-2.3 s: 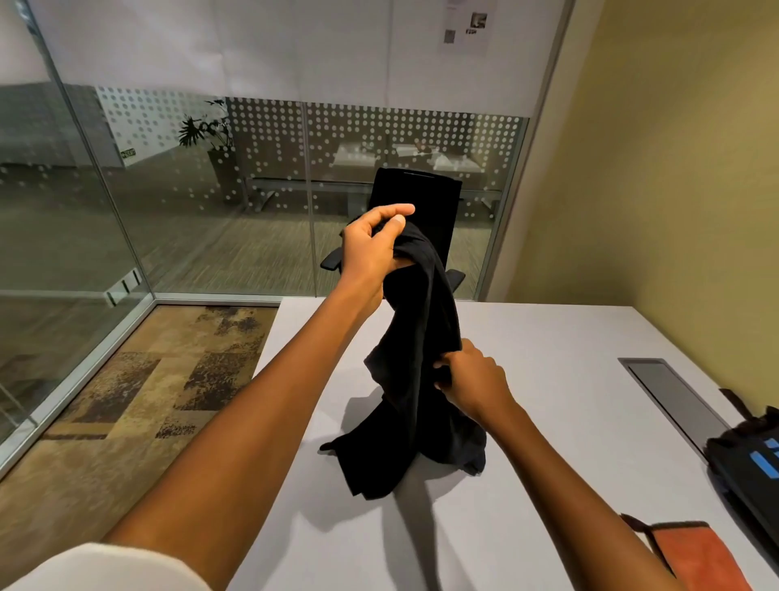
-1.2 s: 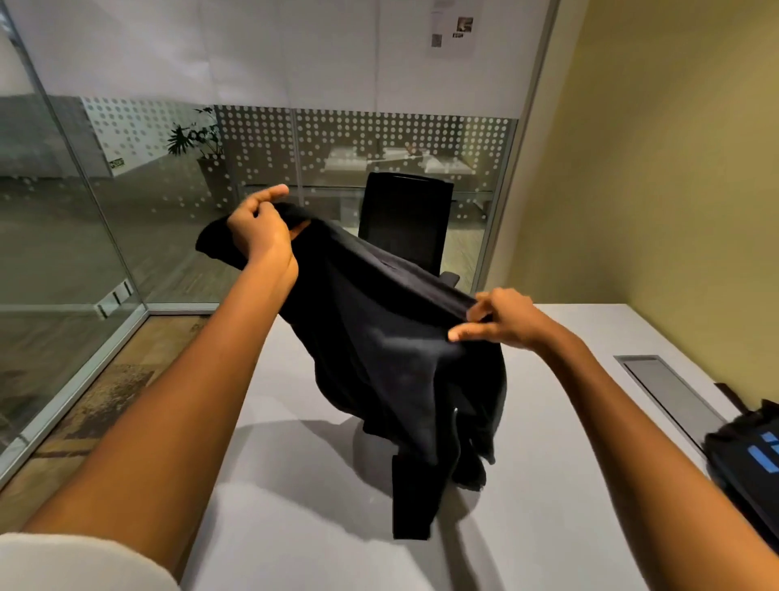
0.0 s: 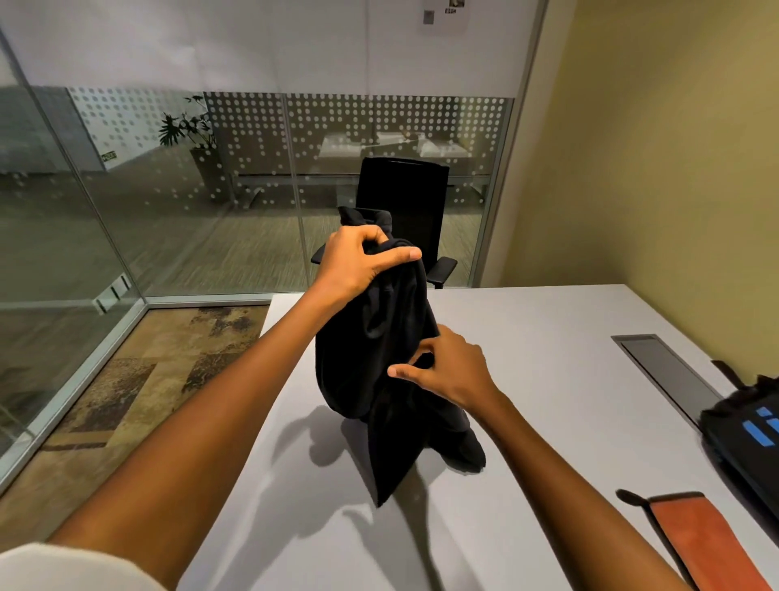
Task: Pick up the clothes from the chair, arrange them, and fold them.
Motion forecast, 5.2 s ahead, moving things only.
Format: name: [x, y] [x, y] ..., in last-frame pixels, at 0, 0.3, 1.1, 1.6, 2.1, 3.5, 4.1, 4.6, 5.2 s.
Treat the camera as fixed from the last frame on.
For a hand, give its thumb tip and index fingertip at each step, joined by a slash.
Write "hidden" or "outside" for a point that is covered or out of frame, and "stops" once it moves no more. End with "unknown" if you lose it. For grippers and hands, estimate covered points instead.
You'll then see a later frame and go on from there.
black T-shirt: [383, 347] [393, 338] [382, 342] [378, 374] [362, 373] [375, 394] [364, 386] [351, 390] [364, 413]
left hand: [418, 250]/[387, 261] [388, 211]/[357, 231] [379, 214]/[351, 235] [358, 220]/[338, 241] [312, 258]/[292, 271] [345, 333]/[366, 325] [330, 325]/[339, 333] [314, 333]/[321, 338] [329, 391]/[313, 398]
right hand: [387, 366]/[409, 368] [437, 303]/[433, 297] [422, 326]/[427, 343] [402, 378]/[421, 375] [429, 400]/[431, 405] [427, 367]/[429, 367] [363, 421]/[390, 408] [351, 412]/[369, 386] [411, 331]/[413, 323]

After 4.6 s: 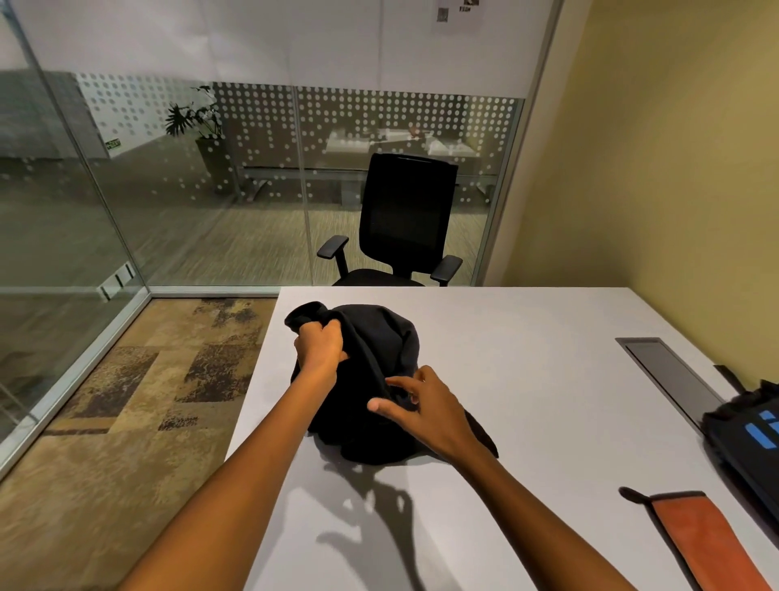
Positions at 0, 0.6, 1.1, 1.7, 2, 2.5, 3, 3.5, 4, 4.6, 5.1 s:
black T-shirt: [368, 380] [379, 403] [371, 413] [379, 417] [373, 424] [363, 420] [341, 437] [310, 428] [292, 452] [269, 467] [293, 470]
left hand: [331, 323]/[337, 329] [344, 381]/[327, 388] [370, 312]/[388, 296] [392, 297]/[398, 294] [395, 297]/[406, 298] [376, 287]/[391, 278] [373, 321]/[368, 303] [301, 259]/[297, 277] [257, 281]/[246, 306] [194, 363]/[195, 369] [263, 409]/[254, 404]
right hand: [370, 401]/[384, 377] [429, 324]/[431, 316] [406, 318]/[395, 309] [412, 316]/[407, 302] [412, 304]/[413, 293] [419, 328]/[422, 311] [370, 320]/[367, 280] [356, 404]/[356, 384] [343, 432]/[344, 428] [306, 441]/[290, 429] [329, 409]/[311, 410]

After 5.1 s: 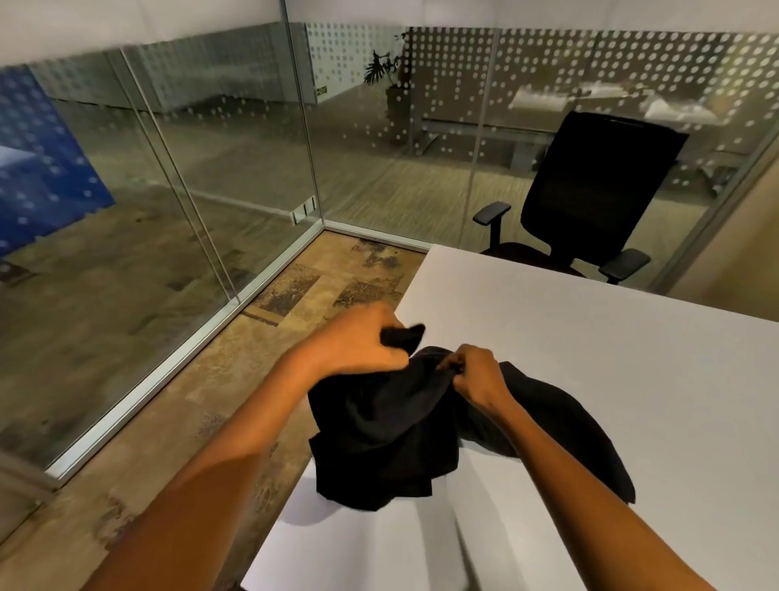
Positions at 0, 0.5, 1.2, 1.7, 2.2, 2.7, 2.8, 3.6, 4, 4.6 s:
black T-shirt: [414, 420] [450, 376] [470, 339] [451, 336] [516, 401] [497, 383] [500, 380] [544, 402] [545, 378] [538, 366]
left hand: [406, 358]/[398, 349] [445, 291]/[447, 262] [474, 215]/[477, 185] [395, 214]/[386, 190] [538, 357]/[557, 315] [511, 304]/[495, 296] [499, 301]/[483, 294] [544, 366]/[545, 337] [497, 395]/[491, 380] [480, 416]/[455, 340]
right hand: [458, 377]/[440, 371] [455, 318]/[461, 297] [512, 358]/[518, 349] [545, 364]/[542, 364] [524, 325]/[520, 316] [586, 380]/[588, 373] [601, 372]/[598, 367] [598, 280]/[599, 230] [682, 225]/[691, 208] [760, 159]/[778, 140]

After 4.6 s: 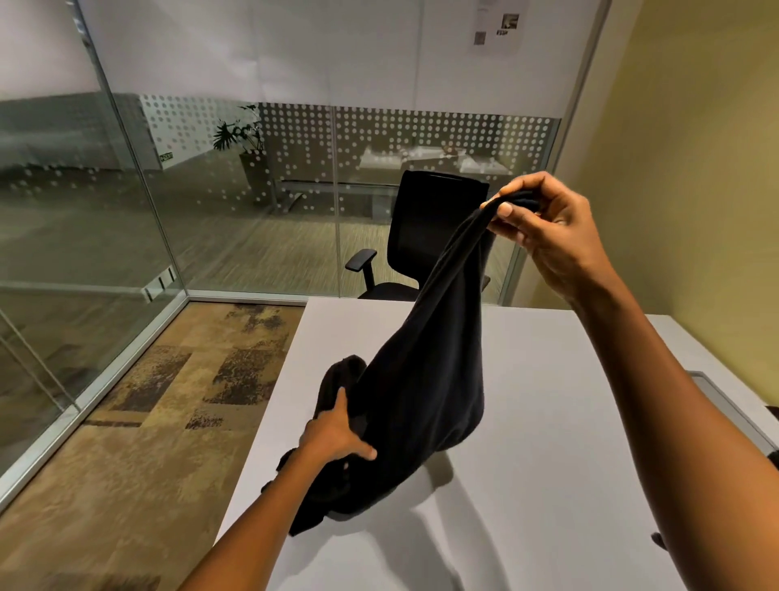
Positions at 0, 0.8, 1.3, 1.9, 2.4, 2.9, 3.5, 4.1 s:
black T-shirt: [408, 390] [427, 397] [436, 356] [467, 356] [483, 266] [465, 393] [459, 406] [468, 399]
left hand: [375, 453]/[340, 386] [358, 450]/[358, 414] [318, 335]/[306, 327] [345, 299]/[338, 284] [369, 223]/[359, 215] [385, 428]/[388, 412] [412, 395]/[411, 373] [380, 391]/[352, 389]
right hand: [497, 209]/[503, 196] [545, 216]/[550, 203] [603, 258]/[601, 257] [630, 297]/[632, 295] [619, 250]/[624, 239] [585, 447]/[564, 439] [497, 387]/[510, 375] [530, 388]/[547, 378]

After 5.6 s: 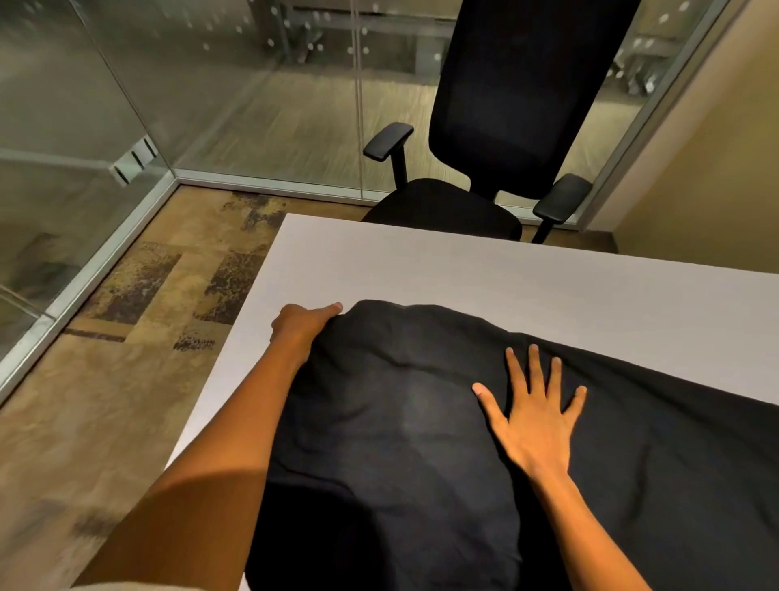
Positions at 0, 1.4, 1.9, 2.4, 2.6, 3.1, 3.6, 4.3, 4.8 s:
black T-shirt: [487, 457] [497, 443] [497, 447] [543, 508] [549, 533] outside outside [536, 495] [523, 436]
left hand: [343, 302]/[316, 321] [343, 291]/[325, 305] [373, 339]/[364, 309] [324, 540]/[326, 507] outside/[320, 561] outside outside [320, 363]/[297, 366] [343, 353]/[354, 376]
right hand: [481, 385]/[514, 348] [479, 384]/[513, 349] [477, 385]/[512, 347] outside/[395, 524] outside/[379, 590] outside unknown

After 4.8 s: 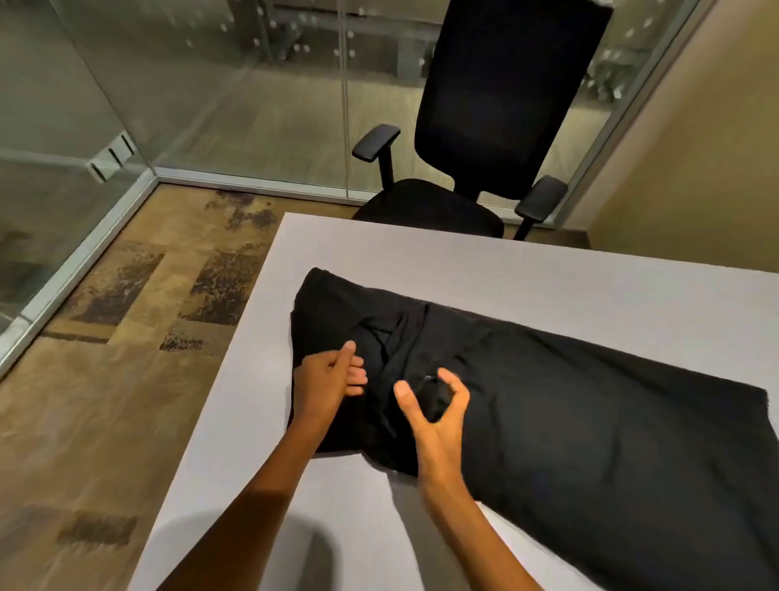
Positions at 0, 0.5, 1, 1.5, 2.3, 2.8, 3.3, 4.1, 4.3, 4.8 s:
black T-shirt: [517, 408] [524, 409] [521, 406] [507, 401] [514, 399] [498, 396] [507, 406] [538, 438] [543, 454] [649, 477]
left hand: [351, 341]/[361, 363] [340, 369]/[323, 369] [378, 309]/[383, 347] [418, 277]/[407, 323] [382, 339]/[374, 318] [374, 288]/[361, 263] [401, 378]/[378, 346] [316, 420]/[290, 423] [311, 405]/[309, 399] [743, 499]/[745, 417]
right hand: [396, 381]/[430, 364] [467, 348]/[450, 383] [454, 311]/[452, 343] [466, 322]/[456, 316] [456, 367]/[473, 377] [476, 310]/[484, 327] [427, 366]/[448, 330] [398, 495]/[424, 435] [392, 507]/[405, 429] [505, 552]/[500, 513]

